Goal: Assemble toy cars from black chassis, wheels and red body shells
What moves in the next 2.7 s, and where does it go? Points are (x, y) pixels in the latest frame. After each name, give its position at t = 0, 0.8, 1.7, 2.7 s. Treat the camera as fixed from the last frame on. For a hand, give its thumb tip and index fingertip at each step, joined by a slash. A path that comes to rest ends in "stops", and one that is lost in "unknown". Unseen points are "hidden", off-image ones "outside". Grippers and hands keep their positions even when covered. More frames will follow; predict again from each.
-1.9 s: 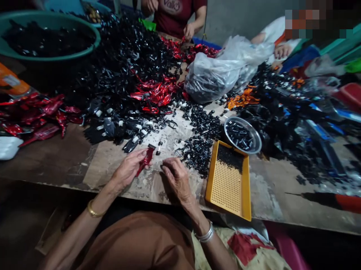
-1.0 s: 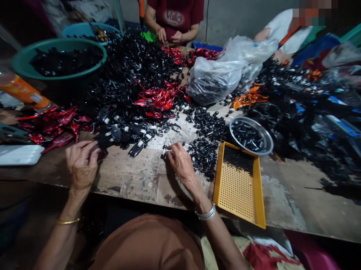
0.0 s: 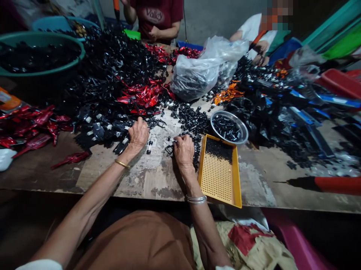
black open car frame: (141, 122) (165, 150) (160, 159) (132, 166)
left hand: (148, 129)/(148, 128) (166, 145)/(163, 142) (157, 151)/(156, 157) (132, 168)/(131, 170)
right hand: (177, 141)/(173, 141) (188, 153)/(187, 154) (163, 165)/(168, 162) (171, 166)/(170, 162)

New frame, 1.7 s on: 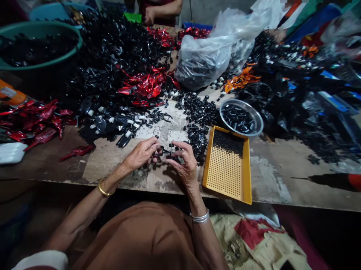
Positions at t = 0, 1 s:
black open car frame: (164, 153) (135, 159)
left hand: (161, 144)/(159, 150) (134, 162)/(135, 164)
right hand: (166, 159)/(172, 156) (175, 160)/(174, 156)

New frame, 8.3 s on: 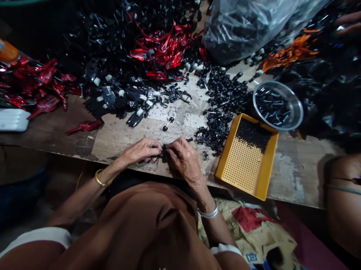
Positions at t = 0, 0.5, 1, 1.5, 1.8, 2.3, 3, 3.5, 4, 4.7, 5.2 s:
black open car frame: (164, 153) (163, 152) (163, 153) (165, 154) (165, 156) (166, 152) (165, 149) (157, 150) (160, 147) (174, 144) (174, 144)
left hand: (161, 152)/(159, 156) (160, 153)/(159, 157) (161, 154)/(160, 157) (163, 156)/(161, 158) (163, 157)/(159, 159) (160, 158)/(159, 160) (155, 150)/(152, 153) (152, 154)/(149, 154) (149, 159)/(156, 153) (143, 119)/(139, 112) (134, 128)/(128, 115)
right hand: (169, 148)/(165, 149) (167, 148)/(165, 152) (166, 150)/(162, 151) (169, 157)/(166, 150) (166, 161)/(163, 151) (166, 160)/(163, 151) (185, 156)/(186, 147) (168, 146)/(159, 156) (157, 152)/(164, 152) (177, 147)/(180, 148) (176, 147)/(179, 148)

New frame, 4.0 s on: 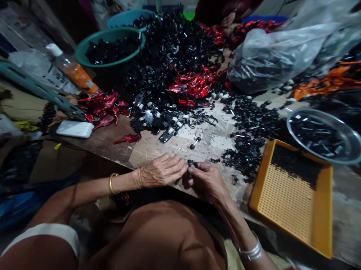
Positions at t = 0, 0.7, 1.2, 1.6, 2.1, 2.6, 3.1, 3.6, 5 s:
red car body shell: (129, 139) (129, 139) (129, 139) (134, 138) (175, 159) (179, 151) (176, 152) stops
black open car frame: (190, 164) (203, 164) (203, 164) (203, 165) (198, 159) (193, 159) (187, 158) stops
black chassis with wheels: (167, 134) (169, 134) (171, 142) stops
left hand: (179, 175)/(185, 170) (174, 138)/(171, 132) (167, 144)/(163, 133) (140, 141)/(134, 139) (176, 151)/(180, 154) (171, 144)/(178, 144) (166, 143)/(173, 140) (162, 145)/(173, 143) (175, 150)/(175, 146)
right hand: (189, 168)/(193, 170) (207, 166)/(208, 169) (206, 166)/(208, 169) (203, 164)/(206, 167) (201, 159)/(204, 164) (194, 159)/(195, 164) (188, 159)/(190, 163) stops

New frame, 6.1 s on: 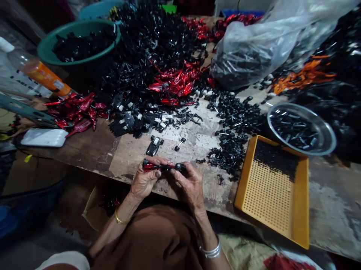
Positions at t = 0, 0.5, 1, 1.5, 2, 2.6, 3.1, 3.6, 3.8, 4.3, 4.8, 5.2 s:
red car body shell: (157, 167) (131, 159) (129, 158) (124, 159) (121, 159) (103, 162) (130, 161) (144, 159) (146, 158) (148, 158) (146, 157) (147, 153)
black open car frame: (172, 167) (146, 167) (142, 166) (138, 169) (135, 168) (119, 170) (141, 167) (154, 166) (155, 165) (157, 165) (155, 163) (159, 168)
black chassis with wheels: (154, 146) (154, 146) (154, 146) (154, 146) (154, 146) (148, 155) (138, 162) (151, 161) (153, 160) (154, 160) (152, 158) (149, 155)
axle with two black wheels: (180, 144) (180, 144) (179, 144) (170, 141) (167, 143) (165, 145) stops
left hand: (163, 172)/(157, 163) (132, 161)/(133, 152) (127, 158)/(132, 149) (124, 161)/(128, 151) (117, 161)/(122, 151) (103, 166)/(108, 156) (137, 167)/(142, 155) (152, 167)/(155, 156) (155, 166)/(157, 155) (153, 166)/(157, 155) (152, 167)/(157, 152) (152, 150)/(156, 147)
right hand: (172, 168)/(174, 170) (168, 159)/(167, 160) (174, 147)/(176, 140) (165, 144)/(166, 133) (160, 141)/(161, 142) (150, 164)/(146, 156) (145, 171)/(139, 157) (156, 172)/(152, 158) (159, 171)/(155, 158) (160, 170)/(155, 157) (156, 170)/(152, 157) (157, 163)/(155, 154)

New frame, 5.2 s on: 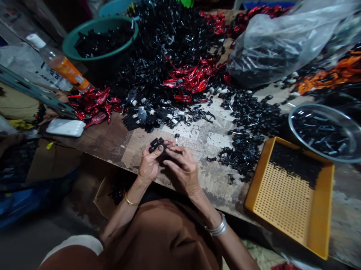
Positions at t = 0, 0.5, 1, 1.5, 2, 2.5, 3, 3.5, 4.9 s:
red car body shell: (159, 148) (170, 165) (216, 184) (232, 200) (235, 201) (237, 202) (234, 201) (234, 199) (233, 194)
black open car frame: (171, 163) (178, 171) (221, 202) (234, 218) (238, 220) (240, 221) (238, 219) (237, 215) (237, 210)
black chassis with wheels: (161, 150) (172, 163) (218, 180) (236, 199) (239, 201) (240, 203) (238, 202) (238, 200) (237, 195)
left hand: (165, 145)/(168, 142) (179, 170)/(181, 161) (234, 179)/(221, 178) (248, 197)/(235, 197) (250, 196)/(238, 197) (253, 198)/(239, 198) (249, 194)/(238, 196) (246, 188)/(244, 192) (251, 187)/(241, 189)
right hand: (169, 158)/(167, 149) (176, 174)/(172, 163) unknown

